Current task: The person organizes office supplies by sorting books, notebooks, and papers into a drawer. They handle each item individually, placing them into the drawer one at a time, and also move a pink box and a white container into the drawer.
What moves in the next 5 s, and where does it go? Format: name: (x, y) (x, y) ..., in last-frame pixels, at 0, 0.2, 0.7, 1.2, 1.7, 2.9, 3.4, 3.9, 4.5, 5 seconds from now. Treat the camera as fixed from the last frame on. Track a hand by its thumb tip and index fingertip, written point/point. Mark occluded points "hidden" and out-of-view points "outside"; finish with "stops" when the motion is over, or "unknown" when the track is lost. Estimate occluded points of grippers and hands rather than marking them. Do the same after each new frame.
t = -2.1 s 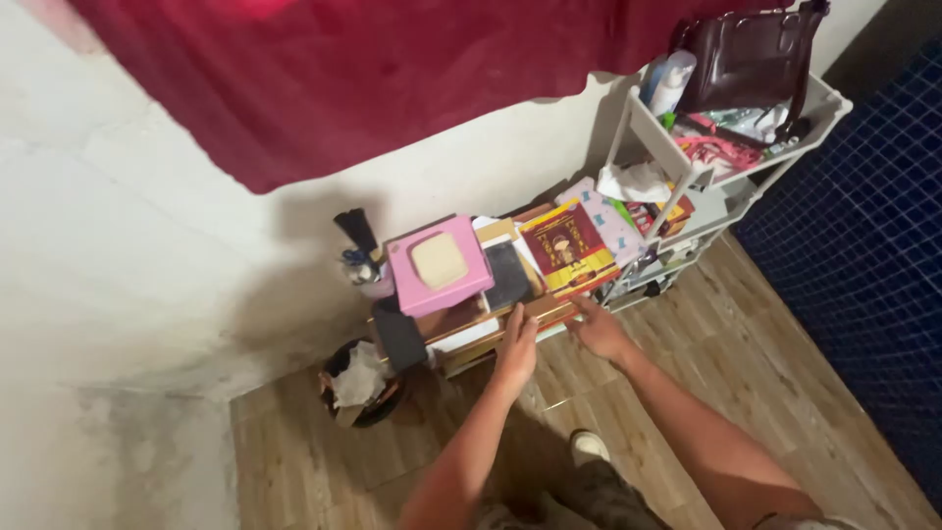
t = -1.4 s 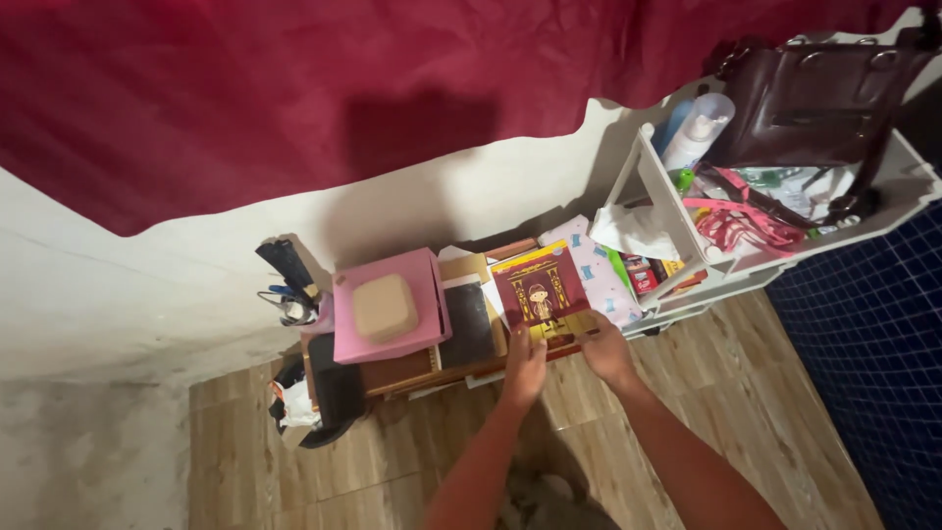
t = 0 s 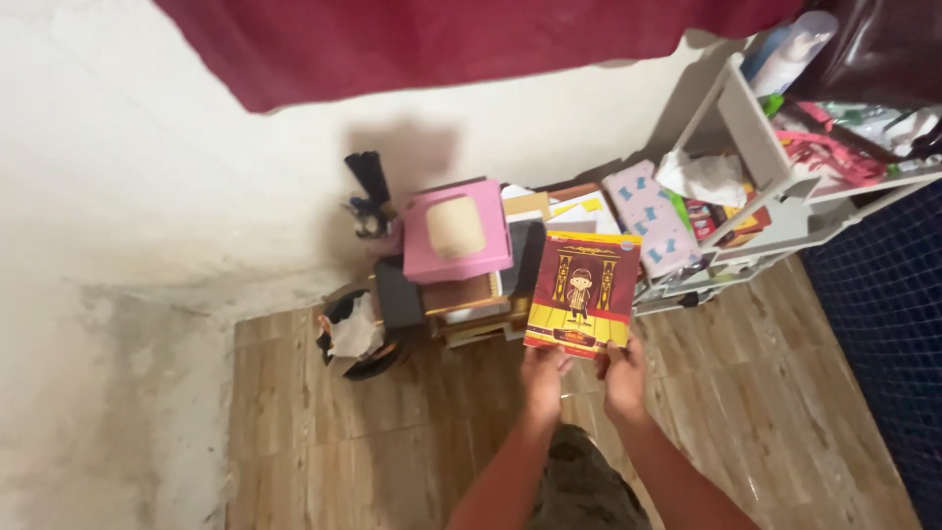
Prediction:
maroon and yellow cartoon book: (583, 293) (547, 334) (496, 419) (478, 386) (457, 341) (434, 339) stops
white papers: (580, 219) (580, 219) (580, 219) (580, 219) (580, 219) (580, 219) (580, 219) (580, 219) (578, 241) (578, 232)
left hand: (560, 346)/(553, 336) (538, 385)/(533, 369) (476, 443)/(477, 427) (459, 409)/(458, 399) (445, 367)/(445, 353) (459, 355)/(453, 345) (499, 354)/(495, 334) (561, 307)/(561, 289) (593, 282)/(586, 273) (584, 277)/(586, 273)
right hand: (612, 340)/(610, 329) (574, 386)/(576, 373) (558, 410)/(556, 406) (531, 389)/(534, 381) (509, 348)/(510, 338) (485, 351)/(493, 329) (526, 349)/(540, 326) (607, 296)/(618, 281) (619, 265)/(615, 258) (608, 270)/(603, 265)

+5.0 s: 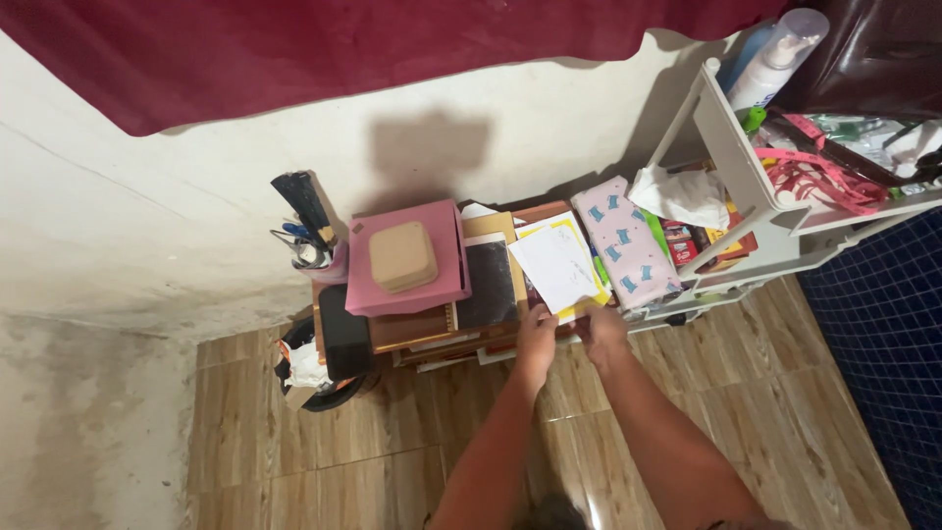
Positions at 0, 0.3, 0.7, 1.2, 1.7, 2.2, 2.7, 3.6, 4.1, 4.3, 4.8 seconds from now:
white papers: (553, 266) (554, 269) (556, 270) (553, 268) (542, 288) (515, 360) (472, 384) (438, 306) (444, 325) stops
left hand: (555, 317)/(558, 311) (560, 318)/(558, 309) (555, 310)/(553, 313) (549, 312)/(544, 317) (520, 302)/(523, 292) (484, 384)/(484, 379) (449, 404)/(450, 404) (419, 338)/(410, 325) (455, 355)/(450, 341) (490, 357)/(486, 342) (539, 332)/(535, 319)
right hand: (582, 307)/(578, 300) (587, 298)/(581, 301) (572, 305)/(580, 308) (569, 300)/(566, 302) (575, 317)/(579, 304) (542, 385)/(545, 373) (491, 414)/(492, 403) (463, 319)/(466, 305) (486, 345)/(491, 330) (534, 341)/(533, 332) (594, 298)/(592, 297)

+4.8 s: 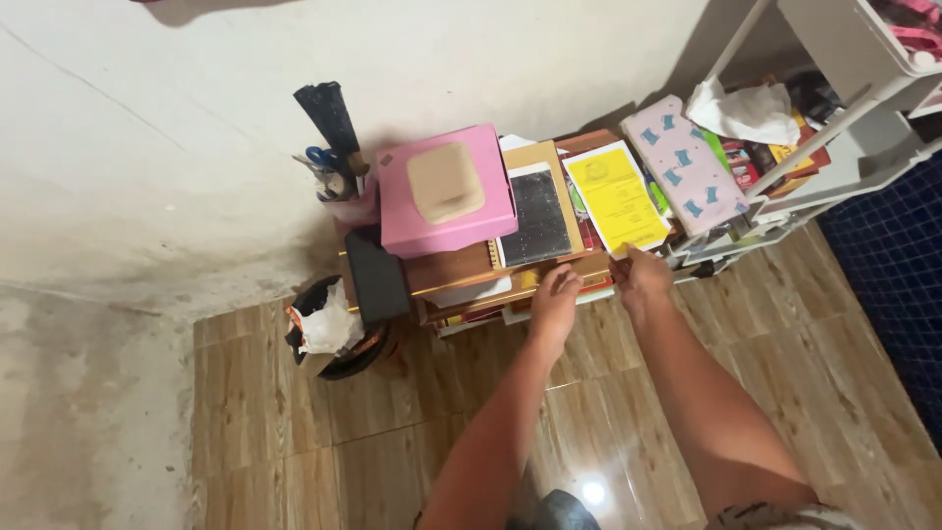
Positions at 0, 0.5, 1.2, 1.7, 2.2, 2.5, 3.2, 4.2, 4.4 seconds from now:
yellow paper with white border: (617, 200) (600, 221) (538, 291) (471, 294) (455, 279) (453, 272) hidden (459, 271) (459, 271)
black notebook: (533, 216) (533, 216) (533, 216) (533, 216) (533, 216) (533, 216) (533, 216) (550, 188) (549, 180)
left hand: (577, 277)/(570, 266) (581, 268)/(581, 260) (508, 312)/(506, 304) (445, 323)/(453, 324) (432, 300)/(439, 298) (432, 295)/(431, 287) (480, 289)/(476, 280) (539, 250)/(541, 250) (566, 248)/(551, 234)
right hand: (630, 245)/(627, 243) (609, 270)/(608, 257) (583, 316)/(585, 312) (518, 304)/(517, 292) (493, 276)/(490, 267) (482, 282)/(487, 255) (538, 279)/(540, 268) (581, 218)/(578, 228) (571, 217)/(588, 201)

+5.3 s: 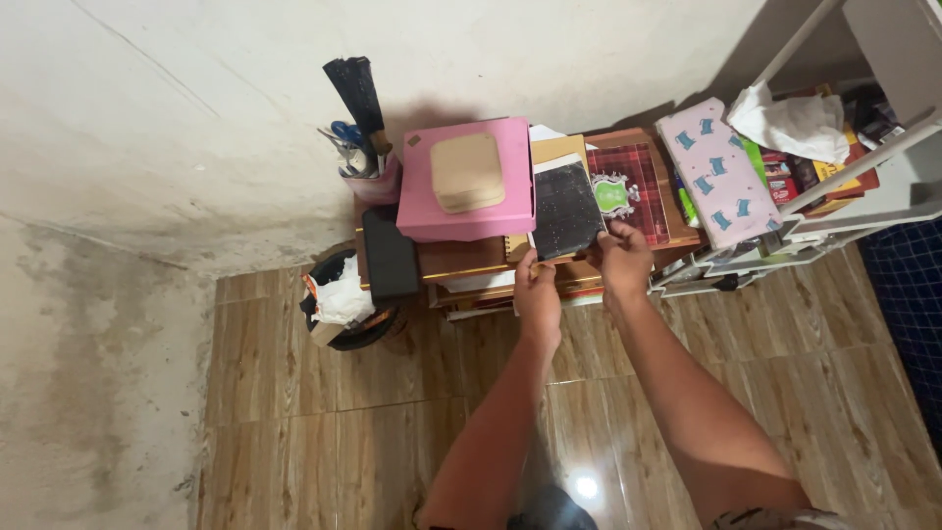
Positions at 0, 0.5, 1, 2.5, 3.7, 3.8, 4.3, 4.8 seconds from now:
black notebook: (564, 208) (591, 212) (571, 319) (516, 299) (448, 317) stops
tan spiral notebook: (561, 149) (561, 149) (561, 149) (561, 149) (561, 149) (561, 149) (565, 192) (559, 198)
left hand: (550, 265)/(539, 250) (564, 285)/(556, 264) (527, 365)/(520, 349) (498, 326)/(493, 319) (518, 355)/(518, 333) (520, 338)/(527, 324) (568, 254)/(547, 239) (561, 238)/(546, 225)
right hand: (604, 233)/(608, 224) (633, 253)/(632, 240) (597, 370)/(600, 357) (529, 317)/(532, 309) (555, 337)/(557, 316) (559, 329)/(561, 306) (604, 240)/(607, 218) (594, 194)/(587, 203)

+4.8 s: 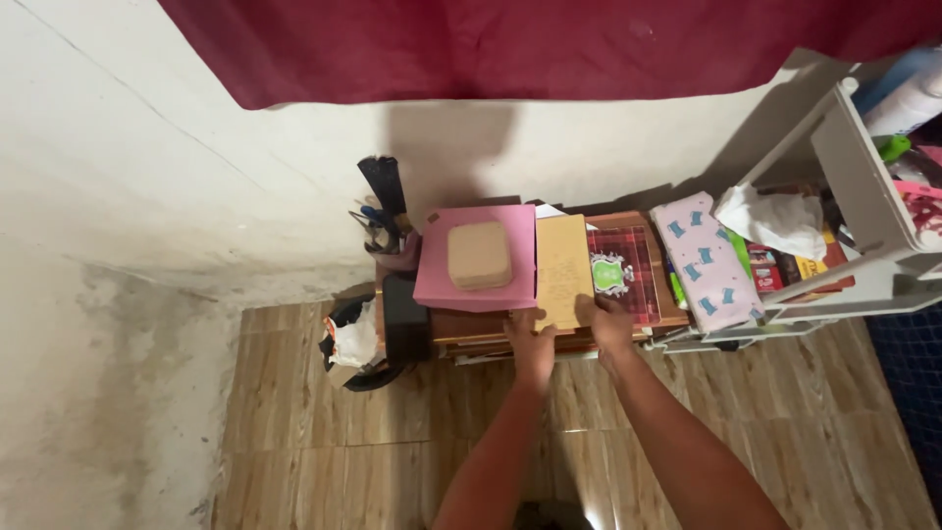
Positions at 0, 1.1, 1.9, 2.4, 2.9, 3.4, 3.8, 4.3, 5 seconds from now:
tan spiral notebook: (561, 272) (569, 271) (602, 272) (602, 275) (597, 305) (565, 396) (531, 442) (521, 451) (512, 390)
left hand: (553, 328)/(542, 315) (537, 314)/(540, 315) (565, 308)/(566, 302) (563, 316)/(559, 306) (550, 349)/(552, 332) (495, 416)/(500, 392) (458, 440)/(458, 419) (484, 488)/(486, 478) (479, 417)/(481, 410)
right hand: (581, 295)/(577, 299) (602, 293)/(593, 282) (641, 309)/(636, 301) (643, 315)/(635, 300) (632, 357)/(628, 332) (601, 426)/(604, 395) (563, 472)/(575, 454) (550, 479)/(565, 473) (530, 417)/(539, 410)

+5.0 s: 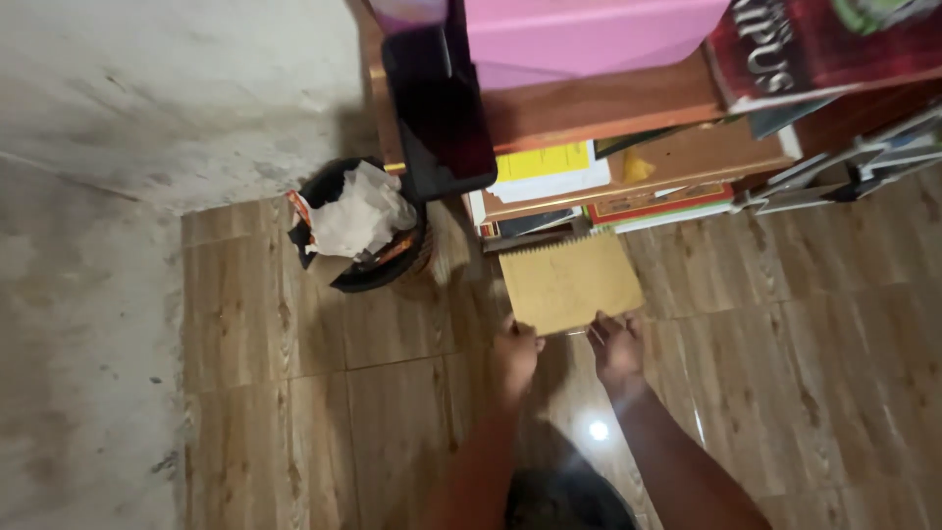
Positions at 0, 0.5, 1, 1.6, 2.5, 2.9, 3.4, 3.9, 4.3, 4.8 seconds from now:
tan spiral notebook: (571, 283) (559, 209) (545, 200) (532, 224) hidden hidden hidden hidden hidden hidden
red plaid Campus book: (832, 32) (832, 32) (832, 32) (832, 32) (832, 32) (832, 32) (832, 32) (827, 28) (818, 41) (864, 31)
left hand: (527, 323)/(527, 314) (512, 243)/(507, 240) (517, 234)/(509, 216) (555, 288)/(558, 276) (743, 396)/(729, 344) outside/(923, 223) (853, 107)/(815, 104) (815, 97)/(788, 110) (755, 108)/(720, 108) (815, 98)/(784, 84)
right hand: (602, 316)/(614, 305) (579, 227)/(591, 217) (562, 220)/(573, 200) (613, 277)/(611, 261) outside outside outside (929, 86)/(901, 96) (897, 110)/(873, 111) (894, 96)/(894, 78)

